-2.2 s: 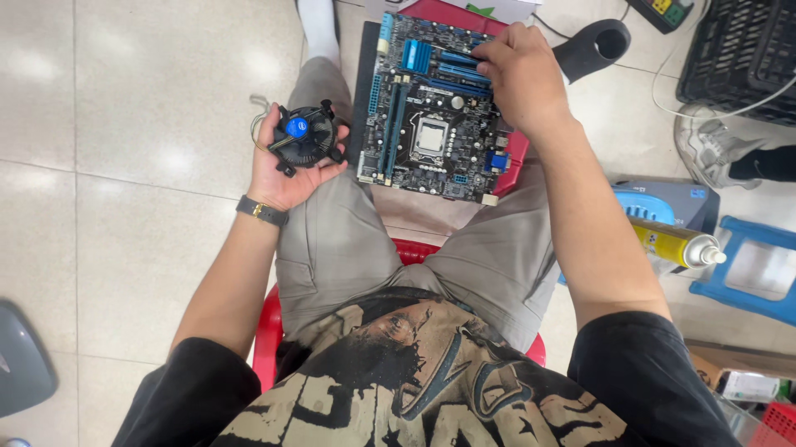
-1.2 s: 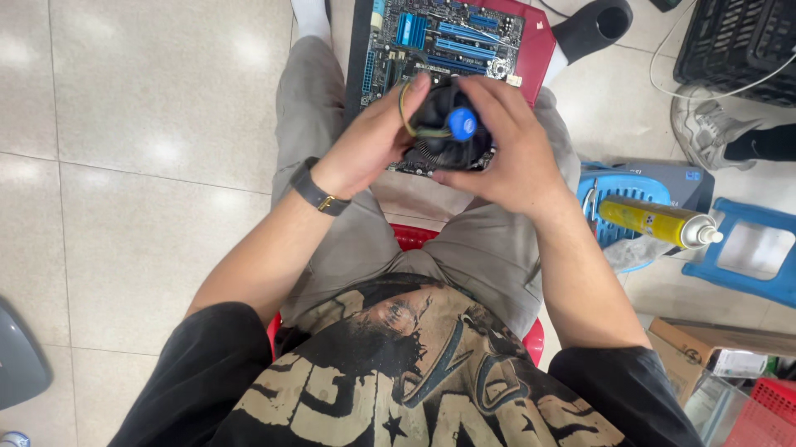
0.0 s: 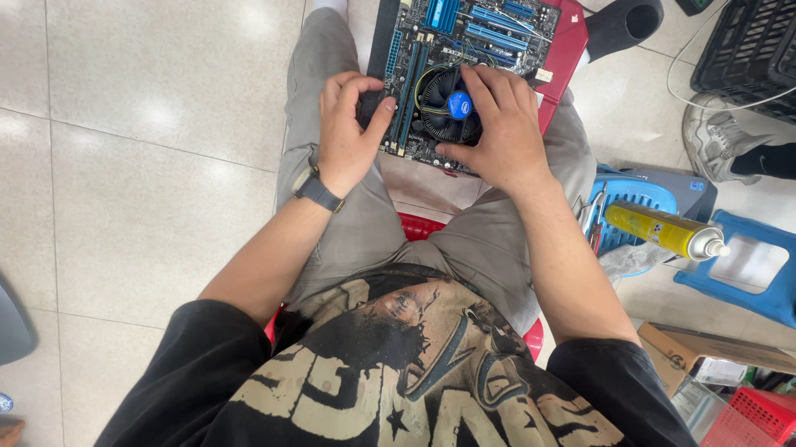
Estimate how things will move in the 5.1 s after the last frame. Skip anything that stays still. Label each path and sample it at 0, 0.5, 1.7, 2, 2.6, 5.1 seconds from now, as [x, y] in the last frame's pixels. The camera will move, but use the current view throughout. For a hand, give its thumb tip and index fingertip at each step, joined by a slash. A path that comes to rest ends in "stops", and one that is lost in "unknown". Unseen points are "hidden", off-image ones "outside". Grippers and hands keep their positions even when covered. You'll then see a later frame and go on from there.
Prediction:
black CPU cooler fan with blue label: [451, 107] [460, 106] [460, 106] [460, 106] [460, 106] [461, 227]
left hand: [391, 107]/[384, 94] [354, 169]/[346, 163] [353, 175]/[340, 165] [364, 170]/[339, 179] [366, 164]/[328, 197] [468, 254]/[476, 224]
right hand: [440, 159]/[467, 73] [575, 158]/[616, 125] [513, 221]/[536, 195] [514, 218]/[535, 193] [504, 215]/[514, 219] [491, 298]/[488, 252]

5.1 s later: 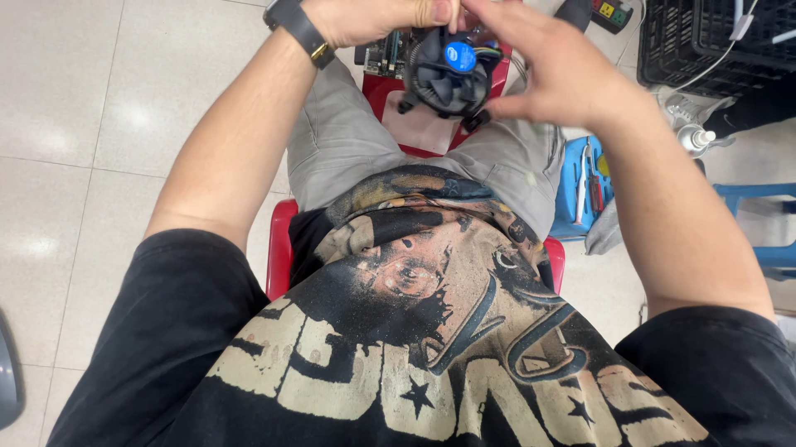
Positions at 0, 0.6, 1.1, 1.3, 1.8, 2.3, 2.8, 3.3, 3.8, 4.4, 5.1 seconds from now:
black CPU cooler fan with blue label: [453, 70] [461, 26] outside [442, 25] [440, 37] [438, 31] [437, 36] [432, 22] [428, 18] [431, 20] [433, 26]
black and blue motherboard with foam pad: [396, 52] [396, 52] [396, 52] [396, 52] [396, 52] [396, 52] [396, 52] [430, 14] stops
right hand: [491, 113]/[470, 7] [470, 99]/outside [451, 25]/outside [437, 56]/[474, 27] [439, 61]/[458, 36] [444, 59]/[460, 34] [446, 62]/[463, 39] [420, 53]/[417, 44] [411, 42]/[411, 38] [412, 42]/[411, 41] [476, 14]/outside

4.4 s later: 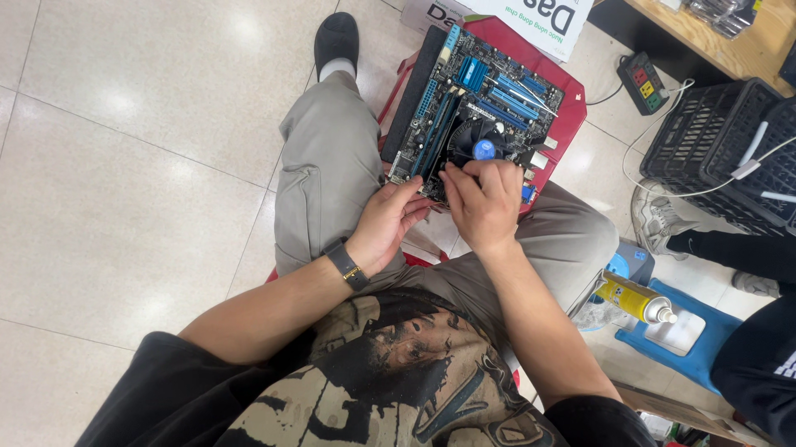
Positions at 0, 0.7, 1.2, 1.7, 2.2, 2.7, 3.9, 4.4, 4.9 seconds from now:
black CPU cooler fan with blue label: [478, 149] [477, 154] [477, 154] [480, 156] [483, 162] [485, 164] [484, 148] stops
black and blue motherboard with foam pad: [475, 127] [478, 129] [498, 121] [511, 106] [519, 100] [523, 100] [513, 97] [509, 103] [504, 108]
left hand: [423, 183]/[421, 193] [432, 191]/[419, 196] [454, 121]/[394, 84] [480, 112]/[421, 89] [471, 133]/[430, 81] [468, 142]/[432, 80] [465, 106]/[434, 78] [472, 108]/[435, 80] [466, 114]/[433, 86]
right hand: [450, 177]/[450, 176] [525, 183]/[540, 169] [544, 158]/[563, 153] [522, 149]/[558, 137] [514, 164]/[577, 132] [510, 164]/[587, 125] [522, 148]/[569, 117] [520, 148]/[522, 132] [519, 142]/[517, 127]

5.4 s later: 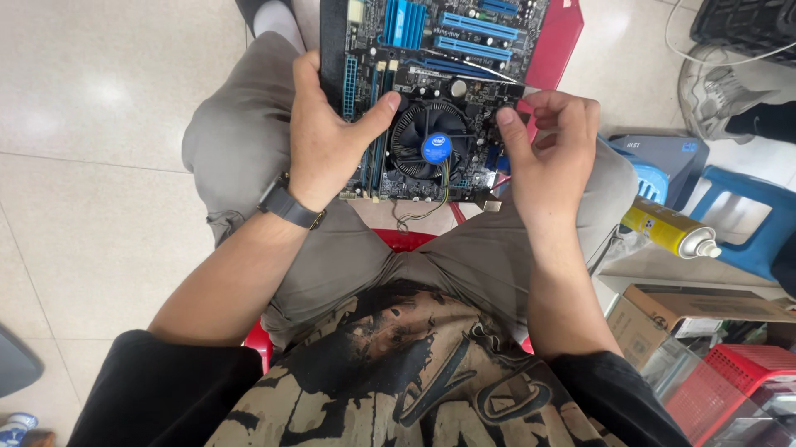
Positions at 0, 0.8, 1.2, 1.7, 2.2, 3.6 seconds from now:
black CPU cooler fan with blue label: [432, 142] [435, 149] [436, 146] [429, 130] [426, 130] [446, 150]
black and blue motherboard with foam pad: [438, 93] [442, 92] [441, 92] [438, 92] [438, 103] [448, 143]
left hand: [393, 106]/[342, 70] [397, 114]/[341, 69] [396, 117]/[339, 70] [390, 96]/[327, 38] [395, 160]/[339, 112] [413, 186]/[386, 145]
right hand: [503, 120]/[530, 110] [480, 129]/[525, 87] [477, 131]/[526, 89] [477, 167]/[542, 113] [478, 174]/[520, 133] [481, 188]/[518, 135]

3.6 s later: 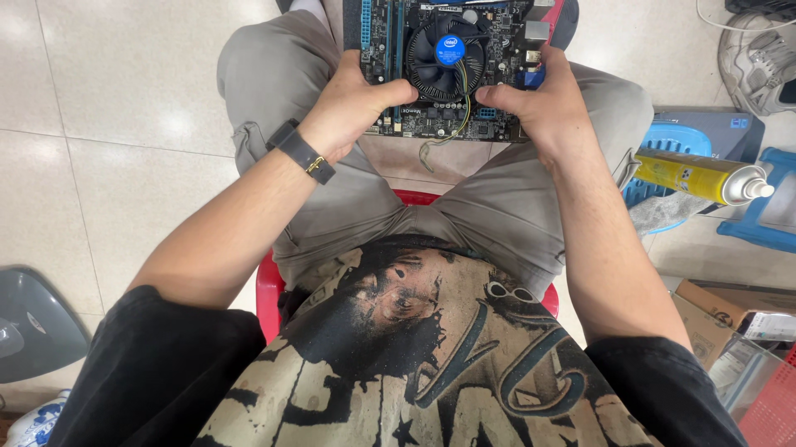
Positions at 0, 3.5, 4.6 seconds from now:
left hand: [414, 95]/[391, 66] [404, 50]/[410, 60] [407, 80]/[400, 69]
right hand: [483, 97]/[521, 53] [560, 29]/[592, 6] [494, 98]/[537, 54]

